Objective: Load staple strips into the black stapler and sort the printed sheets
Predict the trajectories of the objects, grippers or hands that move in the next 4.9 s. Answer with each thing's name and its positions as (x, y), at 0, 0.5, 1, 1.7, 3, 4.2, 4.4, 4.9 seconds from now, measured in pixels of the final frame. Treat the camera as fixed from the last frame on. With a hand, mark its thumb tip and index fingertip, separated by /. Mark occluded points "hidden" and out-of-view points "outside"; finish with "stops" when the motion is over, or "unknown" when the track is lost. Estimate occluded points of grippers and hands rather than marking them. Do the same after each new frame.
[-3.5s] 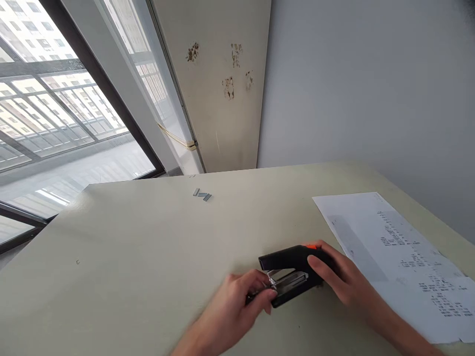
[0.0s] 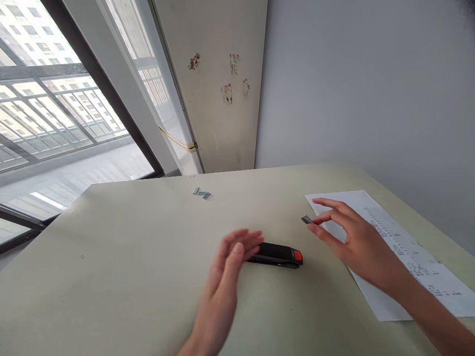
black stapler with orange button: (275, 255) (275, 255) (275, 255) (262, 255) (186, 204) stops
printed white paper sheets: (382, 252) (382, 252) (382, 252) (382, 252) (382, 252) (382, 252) (382, 252) (344, 266)
silver staple strip: (307, 221) (316, 226) (317, 226) (317, 226) (317, 226) (317, 226) (317, 226) (290, 236)
left hand: (241, 241)/(250, 235) (215, 236)/(219, 238) (228, 248)/(230, 246) (253, 266)/(248, 244) (225, 242)/(213, 262) (233, 254)/(221, 272) (234, 254)/(222, 273) (238, 257)/(227, 276)
right hand: (311, 226)/(314, 231) (320, 225)/(328, 234) (292, 265)/(287, 248) (285, 264)/(276, 244) (285, 259)/(281, 264) (295, 252)/(288, 254) (315, 239)/(309, 223) (282, 265)/(274, 237)

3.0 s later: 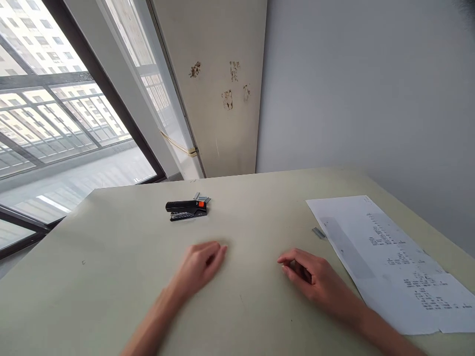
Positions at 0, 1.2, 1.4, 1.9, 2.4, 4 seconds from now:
printed white paper sheets: (384, 260) (384, 260) (384, 260) (348, 276) (332, 276) (149, 303)
silver staple strip: (318, 233) (318, 233) (318, 233) (291, 243) (265, 252) (213, 199)
left hand: (224, 249)/(212, 269) (233, 261)/(220, 280) (233, 261)/(221, 280) (237, 264)/(226, 283) (299, 331)/(283, 336) (149, 328)/(152, 286)
right hand: (286, 266)/(281, 272) (295, 260)/(288, 262) (317, 246)/(310, 230) (283, 272)/(274, 243) (270, 252)/(269, 252) (300, 238)/(294, 237)

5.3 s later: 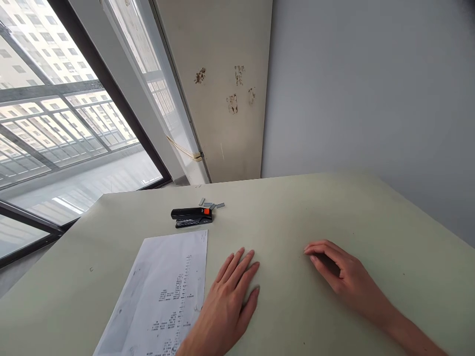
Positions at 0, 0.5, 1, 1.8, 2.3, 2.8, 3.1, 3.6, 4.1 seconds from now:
black stapler with orange button: (192, 216) (192, 216) (192, 216) (192, 216) (193, 216) (199, 221) (257, 244) (306, 280) (304, 284)
printed white paper sheets: (160, 299) (160, 299) (161, 293) (193, 296) (190, 299) stops
left hand: (255, 292)/(263, 264) (250, 296)/(260, 264) (186, 264)/(182, 238) (203, 268)/(205, 241) (186, 218)/(181, 206) (194, 223)/(191, 216) (253, 249)/(248, 238) (306, 290)/(297, 276) (286, 301)/(283, 267)
right hand: (313, 257)/(307, 260) (312, 259)/(306, 260) (312, 260)/(306, 261) (311, 260)/(305, 263) (311, 259)/(306, 263) (310, 259)/(306, 264) (311, 262)/(304, 253) (309, 284)/(302, 283) (306, 291)/(301, 284)

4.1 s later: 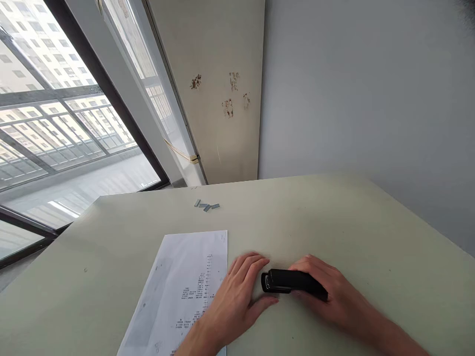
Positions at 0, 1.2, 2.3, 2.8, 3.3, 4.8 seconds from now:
black stapler with orange button: (294, 283) (297, 282) (296, 282) (304, 276) stops
left hand: (276, 300)/(273, 266) (273, 292)/(272, 285) (272, 292)/(271, 286) (255, 282)/(260, 280) (216, 226)/(211, 222) (248, 240)/(251, 253)
right hand: (295, 290)/(290, 283) (317, 268)/(301, 274) (308, 286)/(301, 278) (317, 282)/(316, 279) (315, 289)/(308, 276) (316, 288)/(308, 275)

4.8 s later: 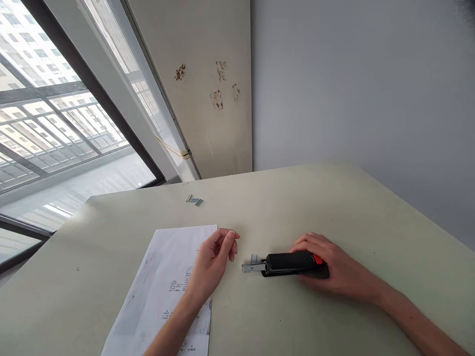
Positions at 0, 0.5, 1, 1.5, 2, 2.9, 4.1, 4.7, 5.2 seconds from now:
silver staple strip: (254, 259) (251, 259) (241, 248) (238, 237) (236, 233) (232, 226) (265, 270) (286, 295) (280, 293)
left hand: (234, 232)/(238, 245) (248, 261)/(255, 257) (235, 243)/(235, 253) (234, 235)/(229, 247) (235, 233)/(228, 244) (229, 226)/(226, 236) (262, 263)/(254, 282) (279, 289)/(276, 294) (271, 295)/(275, 286)
right hand: (302, 274)/(295, 262) (300, 275)/(297, 267) (301, 274)/(296, 267) (301, 274)/(295, 266) (300, 274)/(294, 265) (301, 274)/(296, 266) (300, 278)/(291, 254) (294, 297)/(289, 293) (291, 297)/(285, 286)

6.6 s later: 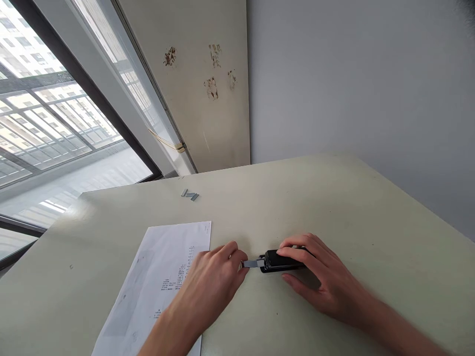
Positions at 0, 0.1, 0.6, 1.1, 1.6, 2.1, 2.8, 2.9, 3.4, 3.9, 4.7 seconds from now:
printed white paper sheets: (160, 288) (160, 288) (160, 288) (160, 288) (160, 288) (160, 288) (160, 288) (160, 288) (160, 288) (170, 293) (214, 307)
left hand: (245, 263)/(244, 268) (244, 264)/(244, 268) (244, 268)/(240, 261) (245, 267)/(245, 268) (256, 268)/(254, 266) (266, 264)/(266, 268) (278, 273)/(267, 264) (278, 273)/(267, 264) (259, 268)/(254, 245) (182, 251)/(174, 230) (205, 258)/(194, 251)
right hand: (288, 272)/(278, 257) (289, 272)/(279, 257) (290, 268)/(281, 252) (288, 265)/(282, 256) (287, 265)/(283, 256) (286, 267)/(282, 259) (291, 270)/(286, 262) (291, 271)/(286, 262) (288, 265)/(285, 256) (285, 264)/(283, 258) (285, 266)/(283, 259)

